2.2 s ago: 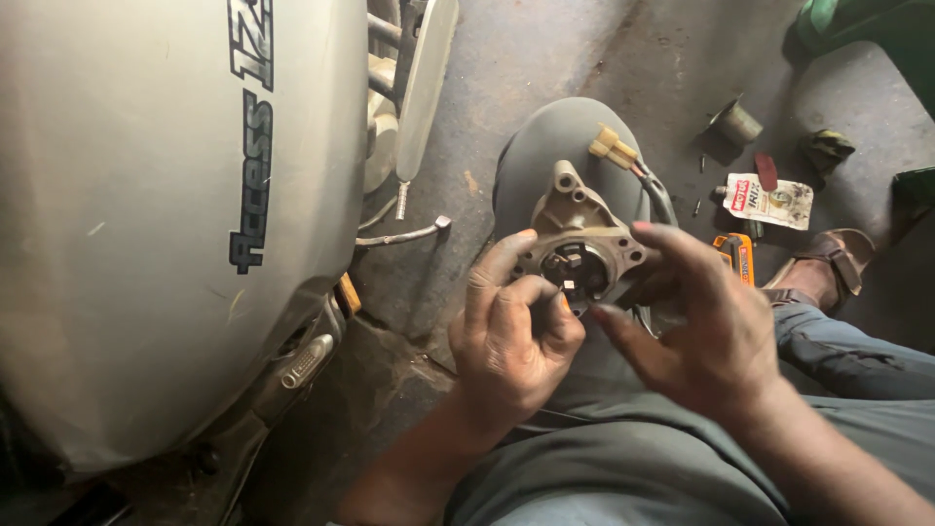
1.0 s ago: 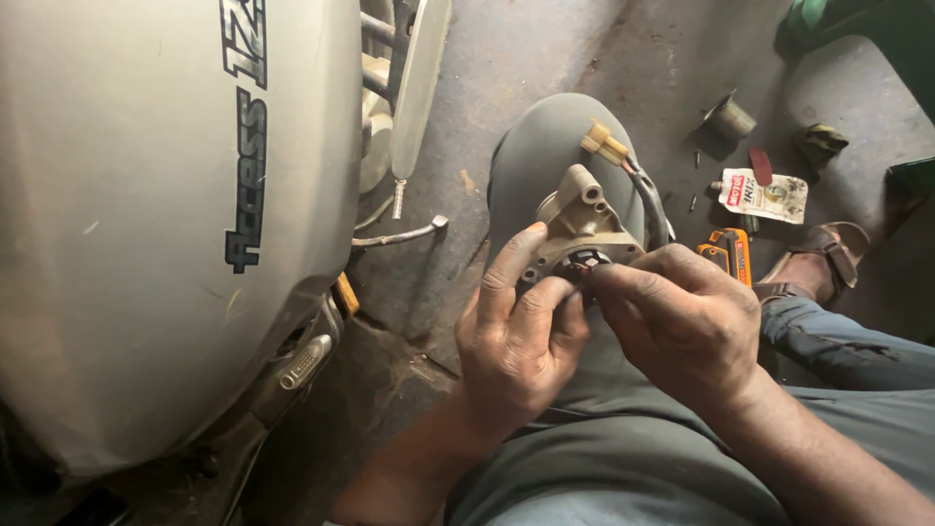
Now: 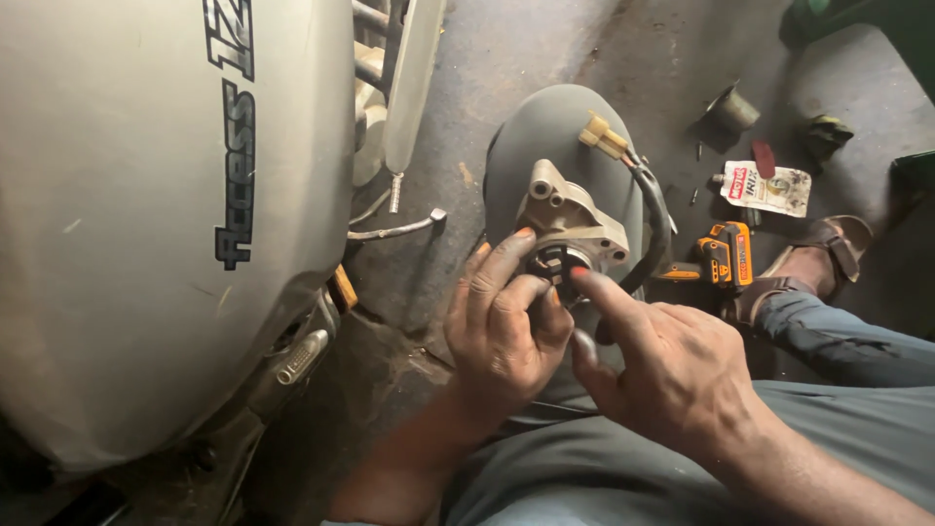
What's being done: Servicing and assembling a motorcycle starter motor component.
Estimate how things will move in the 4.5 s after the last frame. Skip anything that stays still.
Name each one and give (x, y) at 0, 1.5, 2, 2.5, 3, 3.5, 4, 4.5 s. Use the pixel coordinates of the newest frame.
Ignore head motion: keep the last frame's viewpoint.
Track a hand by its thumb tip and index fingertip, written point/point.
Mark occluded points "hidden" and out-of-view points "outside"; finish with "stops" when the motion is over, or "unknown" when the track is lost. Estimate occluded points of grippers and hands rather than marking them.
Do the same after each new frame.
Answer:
starter motor end housing with cable: (570, 237) (581, 243) (592, 245) (590, 243) (589, 238) (580, 235) (583, 233) (564, 222)
left hand: (555, 281)/(535, 273) (566, 286)/(560, 270) (573, 280)/(569, 268) (580, 279)/(568, 269) (575, 292)/(572, 270) (577, 286)/(563, 269) (568, 292)/(560, 273) (546, 271)/(545, 254)
right hand: (578, 344)/(581, 282) (582, 368)/(591, 282) (618, 348)/(624, 305) (591, 346)/(593, 282) (596, 329)/(596, 281) (592, 311)/(587, 276) (602, 303)/(591, 275) (581, 295)/(573, 273)

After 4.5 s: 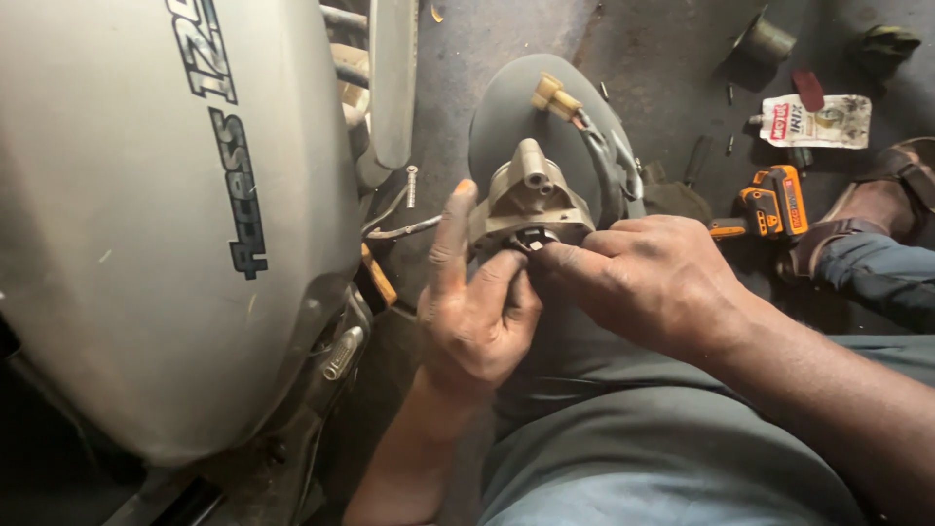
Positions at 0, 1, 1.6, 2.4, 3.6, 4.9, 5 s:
starter motor end housing with cable: (532, 209) (533, 208) (555, 245) (551, 249) (544, 258) (496, 245) (480, 284)
left hand: (521, 262)/(514, 246) (532, 273)/(505, 242) (540, 318)/(535, 282) (550, 319)/(547, 293) (530, 299)/(540, 298) (509, 307)/(487, 296) (503, 325)/(465, 316)
right hand: (565, 278)/(551, 258) (554, 282)/(540, 247) (574, 322)/(565, 288) (572, 327)/(557, 294) (572, 328)/(554, 292) (644, 372)/(619, 348) (660, 343)/(647, 321)

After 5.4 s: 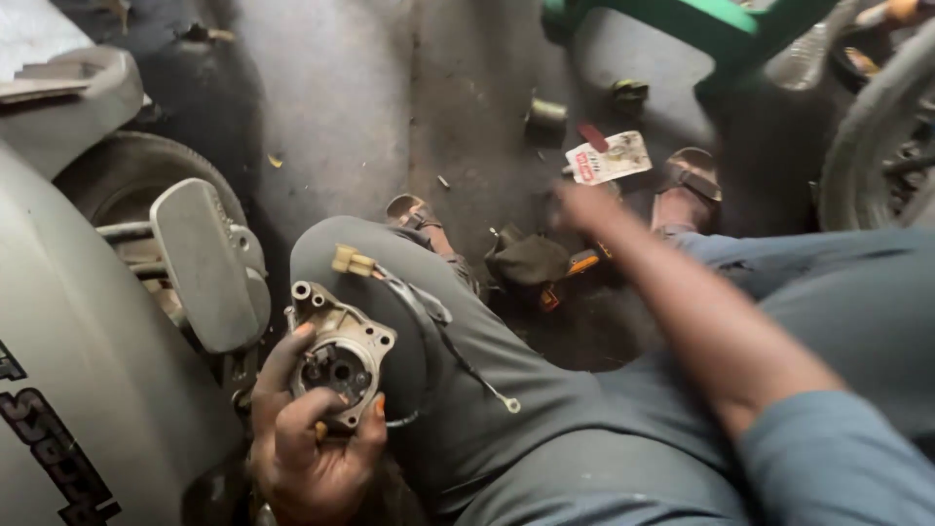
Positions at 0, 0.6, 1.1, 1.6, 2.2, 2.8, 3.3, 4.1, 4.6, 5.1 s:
starter motor end housing with cable: (336, 362) (317, 350) (321, 379) (310, 423) (269, 383) (304, 399) (314, 405) (306, 403) stops
dark olive rag: (527, 260) (506, 265) (505, 291) (505, 291) hidden hidden hidden hidden hidden hidden
left hand: (377, 393)/(330, 391) (362, 378)/(310, 374) (313, 418)/(294, 366) (272, 406)/(303, 396) (312, 423)/(246, 420) (346, 440)/(291, 437) (354, 443)/(303, 443) (347, 445)/(301, 433) (355, 444)/(295, 441) (351, 446)/(297, 456)
right hand: (557, 222)/(554, 193) (501, 302)/(518, 292) (544, 232)/(543, 225) (552, 174)/(547, 170) (552, 145)/(563, 138) (461, 139)/(436, 131) (380, 354)/(363, 333) (368, 408)/(345, 396) (373, 483)/(353, 468) (379, 456)/(363, 442)

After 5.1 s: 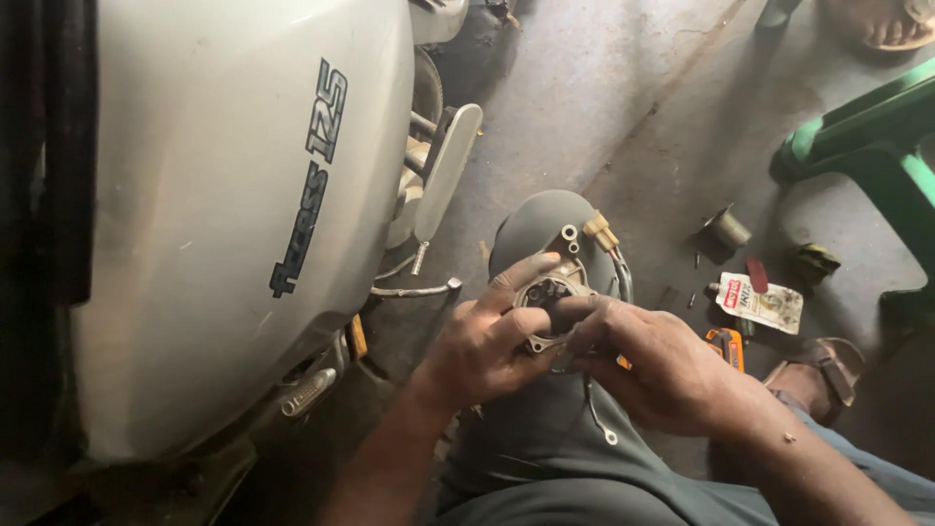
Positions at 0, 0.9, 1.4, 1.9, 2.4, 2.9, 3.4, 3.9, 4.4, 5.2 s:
right hand: (579, 369)/(584, 347) (581, 330)/(580, 308) (569, 326)/(570, 309) (560, 306)/(580, 303) (556, 298)/(582, 272) (561, 309)/(585, 276) (563, 309)/(587, 282) (569, 315)/(585, 277) (585, 317)/(595, 282) (563, 369)/(554, 308)

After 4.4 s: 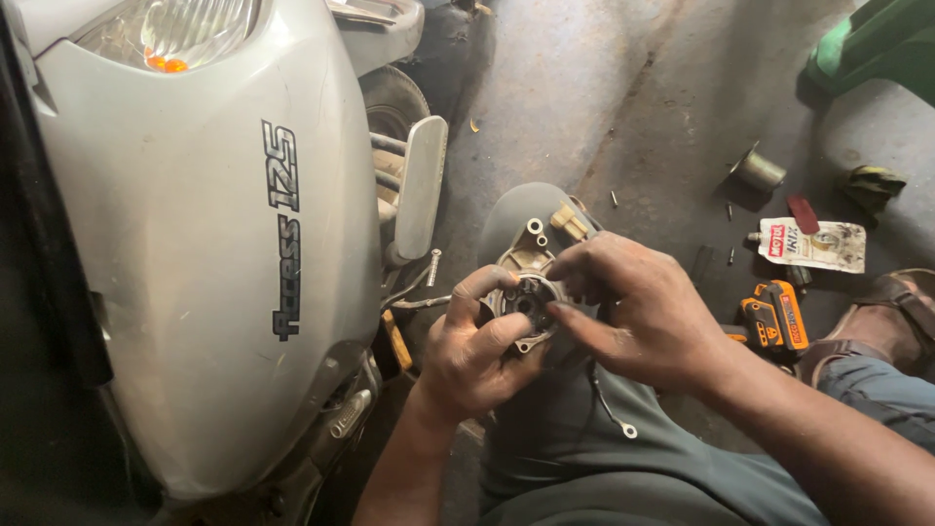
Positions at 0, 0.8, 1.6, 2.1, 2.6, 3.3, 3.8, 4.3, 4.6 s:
starter motor end housing with cable: (529, 289) (531, 293) (528, 301) (518, 296) (509, 299) (500, 300) (509, 300) (503, 323) (506, 319)
grey-handled screwdriver: (698, 269) (698, 269) (698, 269) (698, 269) (698, 269) (684, 253) (641, 153) (484, 353) (498, 330)
left hand: (548, 345)/(526, 322) (540, 350)/(515, 315) (539, 358)/(518, 315) (529, 353)/(512, 310) (517, 352)/(510, 318) (518, 341)/(499, 324) (514, 354)/(502, 313) (522, 368)/(501, 336) (526, 365)/(507, 335)
right hand: (555, 312)/(559, 275) (553, 365)/(531, 307) (560, 345)/(547, 310) (573, 295)/(573, 272) (702, 187)/(703, 189) (673, 271)/(700, 264) (707, 168)/(712, 139) (599, 311)/(612, 272) (597, 311)/(608, 271)

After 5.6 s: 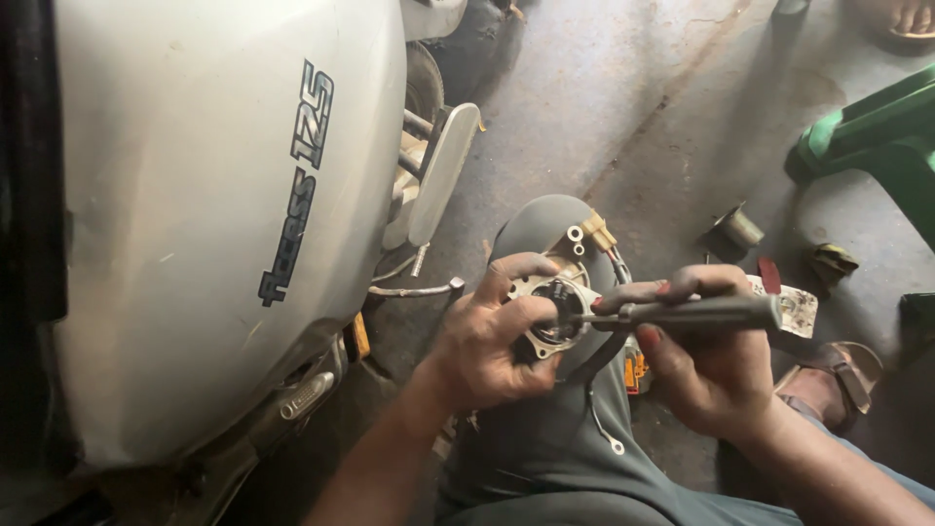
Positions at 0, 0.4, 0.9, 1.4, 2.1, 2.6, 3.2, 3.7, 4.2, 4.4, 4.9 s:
starter motor end housing with cable: (555, 304) (558, 306) (548, 301) (546, 301) (566, 290) (567, 287) (562, 291) (560, 290) (565, 290) (571, 296) (589, 294)
grey-handled screwdriver: (684, 314) (672, 368) (651, 391) (662, 373) (704, 358) (715, 349) (703, 361) (679, 364) (704, 297) (666, 309) (656, 304)
left hand: (560, 357)/(556, 313) (557, 354)/(558, 319) (550, 354)/(550, 313) (550, 354)/(551, 312) (567, 339)/(565, 314) (565, 334)/(563, 302) (558, 338)/(557, 304) (557, 334)/(555, 308) (555, 338)/(553, 306) (558, 339)/(563, 312) (576, 338)/(581, 313)
right hand: (649, 330)/(673, 289) (630, 366)/(646, 337) (611, 392)/(618, 362) (616, 365)/(627, 343) (618, 348)/(653, 322) (626, 346)/(662, 309) (624, 354)/(647, 324) (614, 359)/(634, 326) (652, 314)/(656, 285) (612, 305)/(616, 288) (600, 304)/(611, 284)

